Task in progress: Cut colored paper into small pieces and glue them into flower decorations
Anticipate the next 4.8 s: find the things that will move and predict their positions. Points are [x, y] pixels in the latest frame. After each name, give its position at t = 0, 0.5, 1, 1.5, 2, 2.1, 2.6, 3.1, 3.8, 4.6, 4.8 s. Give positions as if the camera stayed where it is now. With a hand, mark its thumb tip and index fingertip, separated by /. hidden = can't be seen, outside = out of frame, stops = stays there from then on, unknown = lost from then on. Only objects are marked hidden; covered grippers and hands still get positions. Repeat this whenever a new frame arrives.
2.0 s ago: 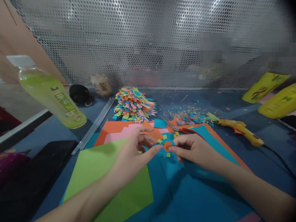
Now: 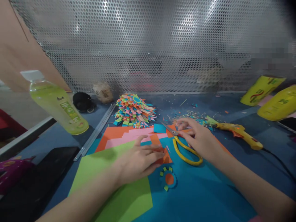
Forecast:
small orange paper piece: [163, 155] [161, 156] [151, 141] [154, 142] [156, 137] [155, 143] stops
scissors with yellow and red handles: [179, 137] [179, 137] [179, 137] [179, 137] [179, 137] [180, 138] [181, 131] [174, 138] [168, 149] [168, 152] [167, 152]
long pink paper strip: [141, 131] [141, 131] [141, 131] [138, 133] [134, 116] [139, 122] [144, 119] [134, 109] [147, 120] [153, 116] [151, 115]
left hand: [159, 164]/[167, 160] [159, 168]/[164, 145] [146, 145]/[150, 134] [135, 134]/[137, 122] [127, 124]/[128, 120] [132, 126]/[132, 123] [139, 126]/[135, 124] [132, 121]/[129, 127] [146, 131]/[146, 139] [143, 129]/[142, 135] [144, 128]/[142, 133]
right hand: [180, 131]/[175, 125] [180, 140]/[167, 134] [172, 147]/[162, 135] [173, 146]/[164, 135] [182, 143]/[183, 138] [185, 145]/[186, 141] [188, 140]/[187, 135] [175, 151]/[175, 139] [170, 164]/[174, 156] [169, 168]/[177, 159] [169, 168]/[177, 160]

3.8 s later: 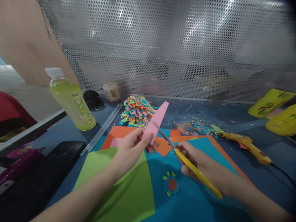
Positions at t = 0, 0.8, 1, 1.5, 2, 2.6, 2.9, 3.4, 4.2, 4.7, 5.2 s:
scissors with yellow and red handles: [178, 152] [178, 154] [178, 155] [177, 154] [177, 153] [178, 152] [182, 143] [198, 136] [193, 148] [192, 148] [190, 150]
long pink paper strip: [156, 122] [162, 119] [160, 118] [161, 116] [157, 121] [158, 119] [144, 124] [166, 140] [170, 144] [167, 143] [165, 144]
left hand: [153, 133]/[153, 140] [151, 131]/[149, 136] [152, 129]/[149, 134] [151, 130]/[149, 133] [150, 131]/[145, 127] [148, 131]/[149, 131] [140, 123]/[139, 127] [162, 151]/[163, 152] [171, 155]/[160, 147] [174, 162]/[166, 144] [173, 159]/[164, 142]
right hand: [175, 167]/[179, 160] [174, 172]/[182, 164] [175, 172]/[182, 165] [174, 171]/[180, 164] [174, 167]/[178, 160] [174, 168]/[177, 160] [175, 153]/[182, 151] [174, 152]/[181, 143] [177, 145]/[184, 148] [174, 158]/[184, 147] [172, 164]/[183, 151]

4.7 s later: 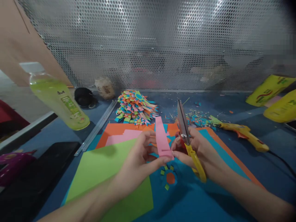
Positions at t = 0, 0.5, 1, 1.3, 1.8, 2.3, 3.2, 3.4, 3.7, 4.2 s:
scissors with yellow and red handles: [187, 143] [185, 146] [186, 145] [189, 141] [188, 140] [188, 142] [190, 148] [192, 144] [193, 138] [193, 140]
long pink paper strip: [162, 138] [160, 140] [163, 141] [165, 137] [164, 136] [166, 137] [161, 137] [165, 141] [165, 141] [165, 145]
left hand: [170, 157]/[162, 139] [169, 155]/[159, 137] [172, 162]/[161, 139] [165, 146]/[163, 147] [164, 148]/[168, 172] [164, 154]/[171, 172] [168, 152]/[165, 163] [171, 158]/[167, 166] [170, 160]/[167, 167] [169, 159]/[165, 168]
right hand: [170, 153]/[180, 141] [168, 160]/[180, 145] [168, 160]/[179, 145] [171, 155]/[185, 141] [172, 153]/[182, 140] [172, 154]/[182, 140] [168, 161]/[180, 146] [172, 160]/[176, 146] [172, 158]/[176, 144] [172, 160]/[179, 145]

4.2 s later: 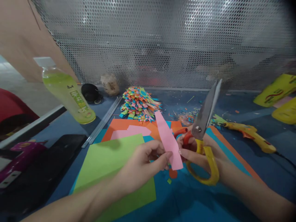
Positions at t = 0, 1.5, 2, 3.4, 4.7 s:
scissors with yellow and red handles: [197, 136] [196, 135] [195, 140] [195, 138] [184, 146]
long pink paper strip: [168, 139] [178, 141] [180, 142] [180, 139] [152, 103]
left hand: [172, 154]/[168, 162] [176, 156]/[171, 136] [181, 167]/[172, 139] [175, 157]/[169, 145] [140, 120]/[137, 122]

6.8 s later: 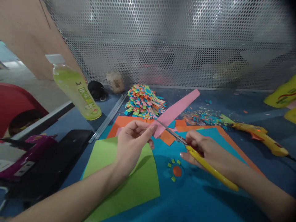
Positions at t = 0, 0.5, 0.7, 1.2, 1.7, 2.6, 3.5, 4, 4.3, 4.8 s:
scissors with yellow and red handles: [188, 147] [187, 146] [187, 146] [187, 146] [191, 142] [195, 139] [199, 136] [197, 142] [200, 138] [201, 136]
long pink paper strip: [175, 111] [167, 113] [166, 114] [169, 114] [145, 127] stops
small pink paper square: hidden hidden hidden hidden [167, 140] [179, 151] [176, 149] [182, 152] [181, 154] [179, 152]
left hand: [156, 126]/[151, 131] [157, 126]/[151, 130] [157, 125]/[152, 130] [161, 128]/[154, 132] [169, 136]/[161, 136] [178, 156]/[175, 148] [173, 147]/[168, 152] [182, 159]/[176, 160] [181, 159]/[174, 160] [182, 157]/[174, 162]
right hand: [178, 154]/[190, 150] [177, 153]/[192, 151] [178, 152]/[192, 151] [177, 152]/[191, 150] [177, 150]/[190, 144] [176, 154]/[186, 141] [178, 156]/[184, 142] [179, 158]/[190, 143] stops

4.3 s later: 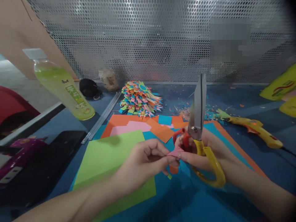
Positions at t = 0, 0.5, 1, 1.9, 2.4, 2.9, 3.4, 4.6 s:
scissors with yellow and red handles: [196, 136] [196, 133] [188, 141] [188, 139] [189, 140] [191, 140] [192, 141] [196, 135]
left hand: [177, 158]/[169, 160] [178, 156]/[169, 162] [182, 162]/[172, 166] [178, 161]/[170, 168] [177, 162]/[172, 173] [178, 162]/[171, 171] [183, 164]/[178, 174] [176, 150]/[170, 162]
right hand: [175, 156]/[183, 141] [176, 150]/[184, 140] [171, 157]/[180, 140] [172, 153]/[181, 141] [169, 158]/[181, 141] [174, 159]/[183, 144] [172, 159]/[183, 143] [175, 155]/[184, 140]

